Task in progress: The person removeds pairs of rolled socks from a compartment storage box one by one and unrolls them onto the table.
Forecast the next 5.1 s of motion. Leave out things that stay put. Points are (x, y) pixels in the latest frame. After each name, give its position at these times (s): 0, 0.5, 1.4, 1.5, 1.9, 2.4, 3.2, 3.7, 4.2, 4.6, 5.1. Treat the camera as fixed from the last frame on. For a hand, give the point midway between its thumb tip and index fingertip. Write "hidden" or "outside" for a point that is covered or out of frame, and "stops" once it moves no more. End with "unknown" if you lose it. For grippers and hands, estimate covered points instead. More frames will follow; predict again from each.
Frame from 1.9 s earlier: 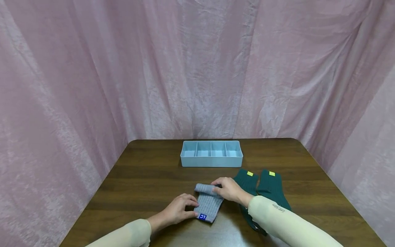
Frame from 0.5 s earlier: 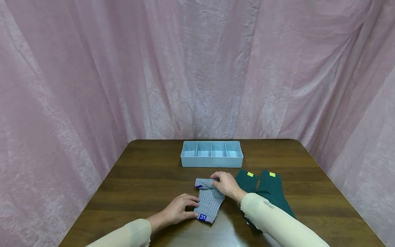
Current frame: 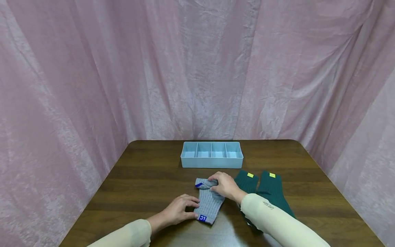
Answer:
gray sock with blue trim: (210, 200) (211, 200) (211, 200) (211, 200) (211, 200) (211, 200) (209, 200) (204, 200) (203, 201) (200, 200) (195, 199)
right hand: (207, 184) (211, 178) (211, 175) (210, 176) (211, 176) (208, 179) (212, 181) (213, 178) (213, 181) (214, 184) (214, 188)

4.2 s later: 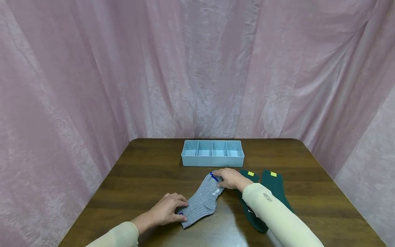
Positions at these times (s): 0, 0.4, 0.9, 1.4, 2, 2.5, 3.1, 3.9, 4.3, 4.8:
gray sock with blue trim: (204, 200) (200, 198) (196, 197) (194, 195) (195, 195) (195, 195) (196, 195) (198, 194) stops
left hand: (186, 211) (181, 206) (175, 200) (173, 194) (176, 193) (178, 194) (179, 191) (180, 184) (183, 184) (185, 188)
right hand: (213, 180) (215, 182) (215, 187) (217, 192) (213, 189) (215, 195) (216, 199) (214, 206) (213, 201) (214, 208)

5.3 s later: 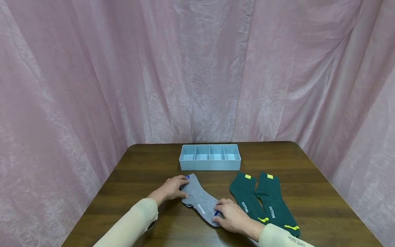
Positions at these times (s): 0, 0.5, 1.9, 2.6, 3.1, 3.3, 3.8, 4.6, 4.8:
gray sock with blue trim: (199, 198) (203, 199) (210, 199) (214, 199) (215, 200) stops
left hand: (187, 188) (190, 185) (202, 189) (207, 188) (209, 187) (210, 187) (212, 186) (210, 185) (208, 185)
right hand: (211, 214) (211, 217) (213, 221) (216, 222) (217, 222) (217, 222) (220, 222) stops

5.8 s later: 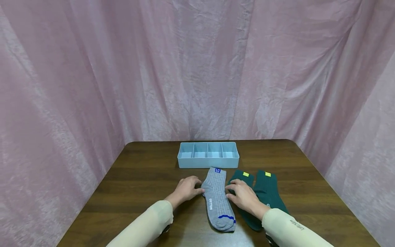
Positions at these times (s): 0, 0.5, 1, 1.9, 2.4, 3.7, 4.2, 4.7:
gray sock with blue trim: (217, 198) (217, 198) (216, 198) (216, 198) (213, 197) (210, 195) (210, 195) (205, 195)
left hand: (201, 186) (201, 187) (201, 189) (200, 188) (197, 186) (194, 188) (194, 189) (188, 187)

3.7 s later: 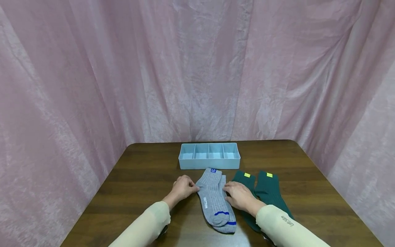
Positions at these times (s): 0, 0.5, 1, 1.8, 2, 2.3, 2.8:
gray sock with blue trim: (211, 196) (211, 196) (206, 196) (202, 196) (199, 196) (196, 196) hidden
left hand: (195, 189) (195, 190) (190, 188) (187, 190) (184, 189) (182, 189) unknown

